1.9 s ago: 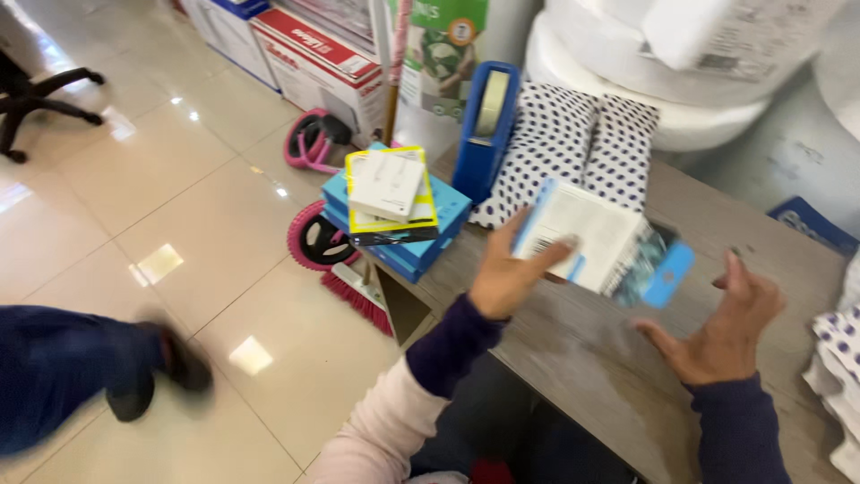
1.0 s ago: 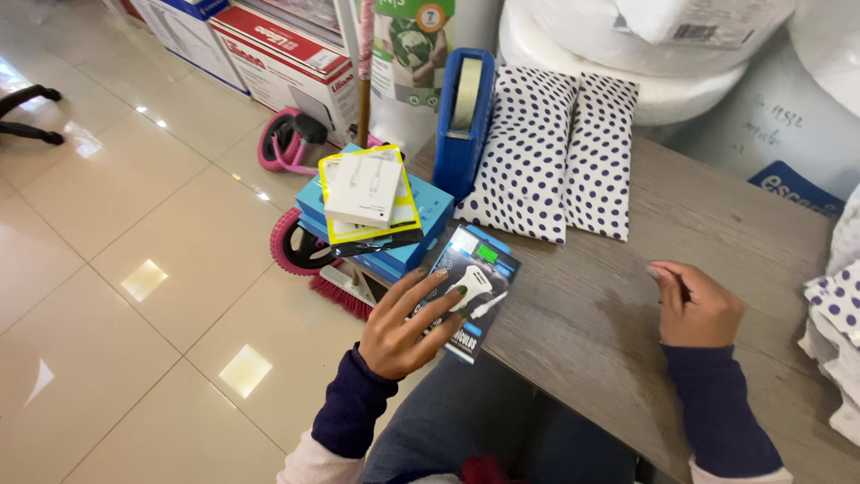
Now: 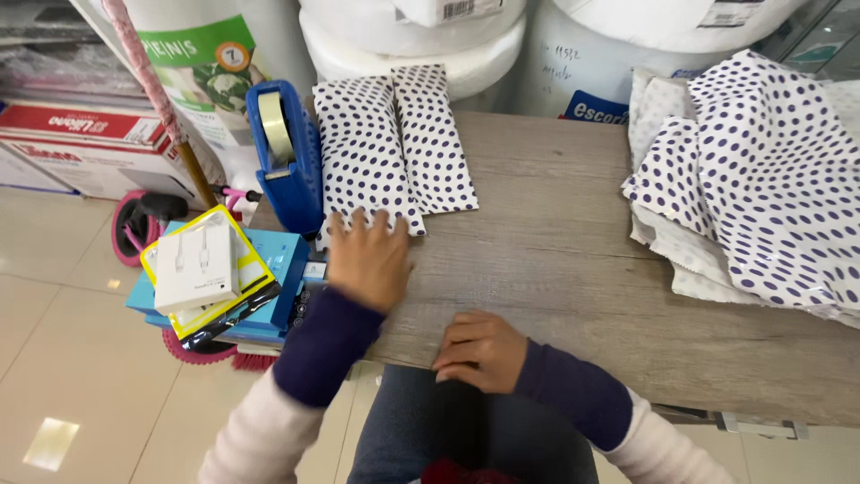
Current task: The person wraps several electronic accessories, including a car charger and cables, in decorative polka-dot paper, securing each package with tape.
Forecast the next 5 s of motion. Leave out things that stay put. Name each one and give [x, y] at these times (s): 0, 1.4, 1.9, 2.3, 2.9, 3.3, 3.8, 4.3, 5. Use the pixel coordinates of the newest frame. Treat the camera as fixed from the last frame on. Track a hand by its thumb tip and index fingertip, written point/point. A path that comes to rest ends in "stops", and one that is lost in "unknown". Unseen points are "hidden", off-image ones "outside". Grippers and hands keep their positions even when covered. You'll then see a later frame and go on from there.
narrow polka-dot paper package: [433, 138] [513, 166] [566, 183] [527, 141] [553, 139] [560, 145] [474, 137] [456, 115] [461, 126]
left hand: [409, 265]/[402, 223] [497, 186]/[502, 139] [565, 199]/[550, 185] [539, 177]/[525, 153] [526, 169]/[528, 164] [545, 213]/[540, 160] [527, 162]/[499, 144] [526, 163]/[499, 145] [523, 169]/[497, 139]
right hand: [434, 374]/[434, 370] [568, 183]/[572, 187] [589, 173]/[600, 150] [550, 213]/[558, 191] [554, 204]/[568, 185] [555, 202]/[569, 183] [559, 206]/[559, 211] [570, 210]/[587, 164] [545, 211]/[570, 199]

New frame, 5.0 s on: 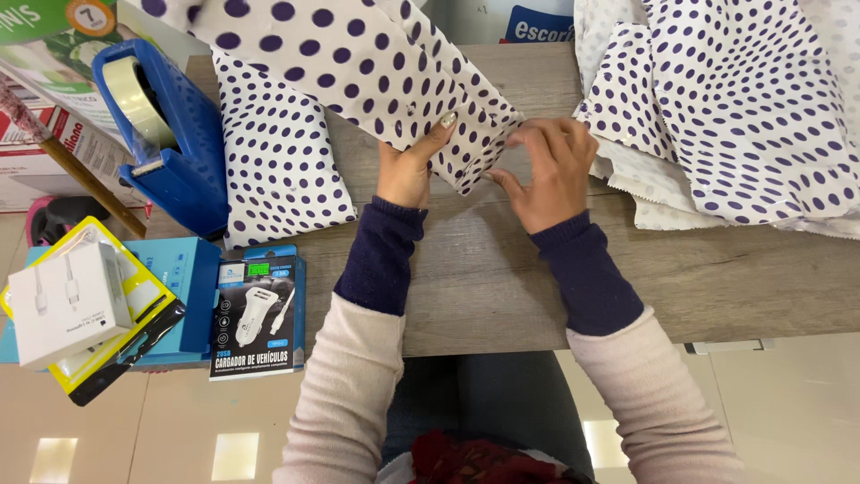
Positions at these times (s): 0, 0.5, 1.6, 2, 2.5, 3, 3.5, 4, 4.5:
narrow polka-dot paper package: [370, 74] [362, 71] [381, 69] [365, 75] [357, 72] [353, 71] [361, 76] [368, 78] [384, 87]
left hand: [454, 118]/[418, 84] [452, 122]/[423, 85] [454, 124]/[422, 79] [493, 146]/[447, 100] [490, 143]/[448, 109] [453, 129]/[395, 105] [450, 135]/[395, 114] [435, 109]/[392, 90] [401, 98]/[400, 96]
right hand: [487, 165]/[511, 148] [488, 164]/[507, 145] [480, 165]/[508, 163] [496, 152]/[510, 155] [496, 156]/[503, 172] [494, 163]/[503, 175] [487, 173]/[484, 176] [494, 171]/[509, 169] [477, 183]/[504, 187]

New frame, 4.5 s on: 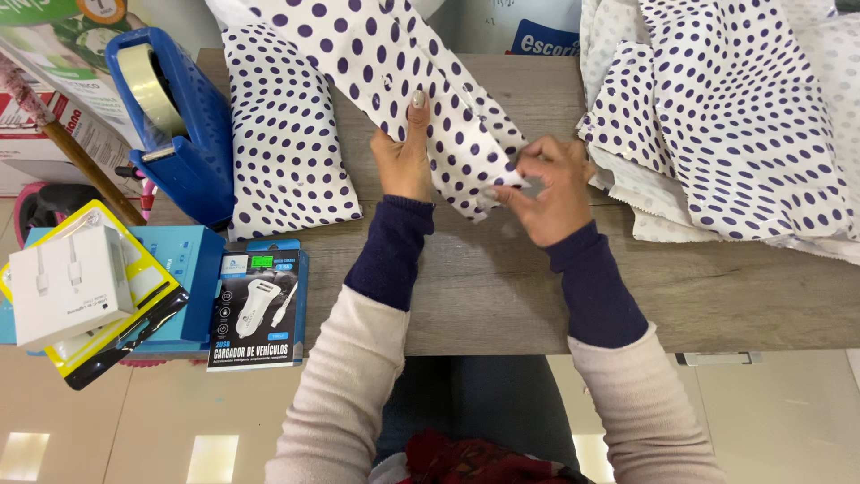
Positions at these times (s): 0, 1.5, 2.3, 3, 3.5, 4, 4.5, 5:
narrow polka-dot paper package: [400, 89] [487, 114] [471, 121] [493, 156] [496, 150] [495, 150] [482, 141] [540, 96]
left hand: [417, 100]/[414, 98] [502, 176]/[475, 89] [491, 172]/[484, 171] [491, 176]/[489, 174] [461, 169]/[473, 158] [472, 169]/[478, 166] [469, 162]/[466, 163] [532, 177]/[511, 149]
right hand: [486, 188]/[512, 193] [496, 185]/[500, 143] [518, 190]/[511, 149] [527, 185]/[516, 159] [532, 184]/[530, 146] [527, 184]/[524, 145] [516, 179]/[513, 135] [524, 161]/[535, 122]

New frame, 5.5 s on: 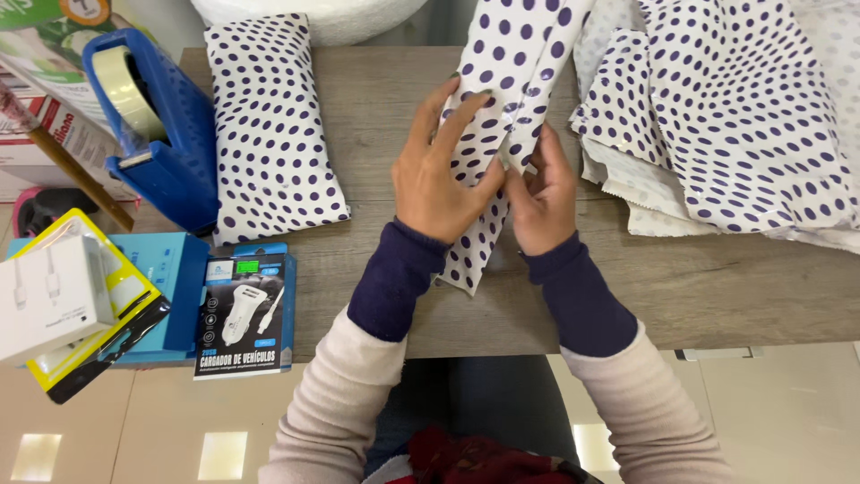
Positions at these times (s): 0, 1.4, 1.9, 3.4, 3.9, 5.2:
narrow polka-dot paper package: [503, 124] [492, 152] [498, 157] [477, 238] [488, 237] [487, 251]
left hand: [494, 151]/[482, 97] [492, 149]/[494, 144] [491, 150]/[496, 146] [463, 141]/[469, 125] [484, 141]/[485, 145] [490, 139]/[489, 147]
right hand: [502, 158]/[515, 109] [513, 163]/[511, 131] [518, 155]/[515, 128] [491, 165]/[495, 130] [505, 145]/[496, 131] [511, 144]/[502, 159]

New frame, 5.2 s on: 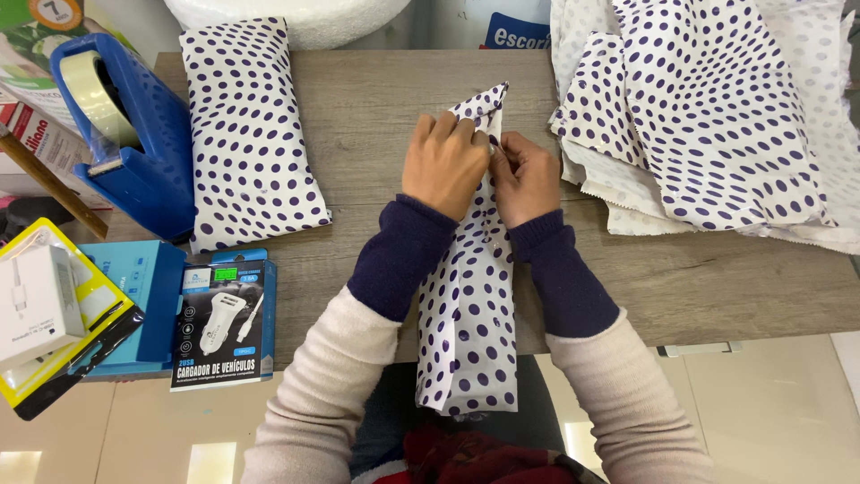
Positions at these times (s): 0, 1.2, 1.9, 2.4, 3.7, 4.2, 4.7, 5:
narrow polka-dot paper package: [473, 253] [474, 271] [475, 273] [474, 267] [471, 274] [466, 241] [416, 159] [371, 104]
left hand: [474, 140]/[473, 149] [458, 146]/[456, 141] [466, 158]/[474, 140] [471, 148]/[477, 159] [453, 140]/[460, 121] [468, 162]/[462, 148] [342, 84]/[331, 71] [260, 63]/[235, 54]
right hand: [495, 145]/[486, 161] [507, 161]/[496, 156] [490, 150]/[492, 145] [493, 140]/[495, 136] [489, 154]/[485, 151] [504, 135]/[498, 123] [452, 227]/[469, 116] [463, 205]/[471, 110]

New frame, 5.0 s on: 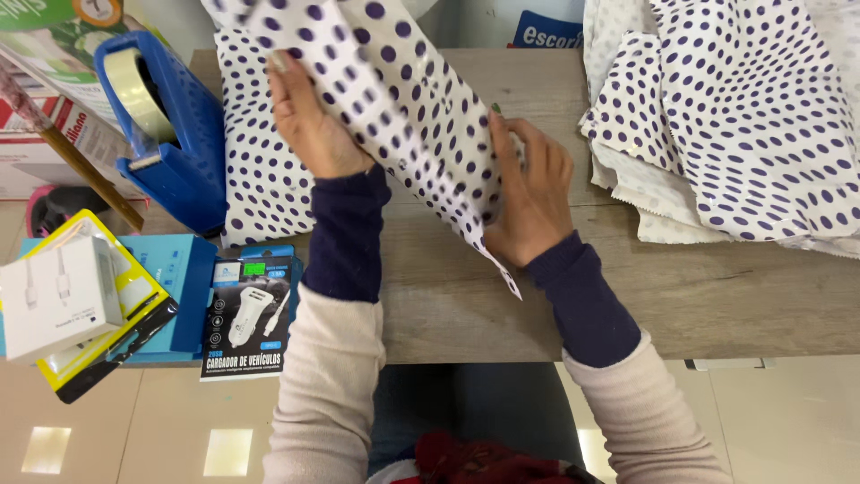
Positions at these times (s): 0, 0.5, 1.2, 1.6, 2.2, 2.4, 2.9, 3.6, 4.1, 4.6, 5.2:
narrow polka-dot paper package: [396, 108] [473, 66] [470, 87] [510, 114] [512, 251] [500, 268] [491, 271] [488, 269] [499, 275] [505, 286] [488, 253]
left hand: [290, 67]/[265, 56] outside [457, 57]/[486, 56] [508, 182]/[487, 90] [511, 271]/[526, 225] [560, 300]/[580, 256] [603, 355]/[630, 328] [607, 358]/[633, 326] [611, 363]/[638, 327] [610, 372]/[637, 331] [502, 275]/[534, 231]
right hand: [485, 210]/[497, 116] [514, 171]/[516, 132] [507, 184]/[502, 160] [530, 141]/[540, 105] [651, 325]/[737, 276] [617, 361]/[673, 313] [616, 367]/[648, 319] [641, 365]/[663, 359] [677, 352]/[685, 355] [677, 373]/[693, 354] [599, 366]/[612, 350]

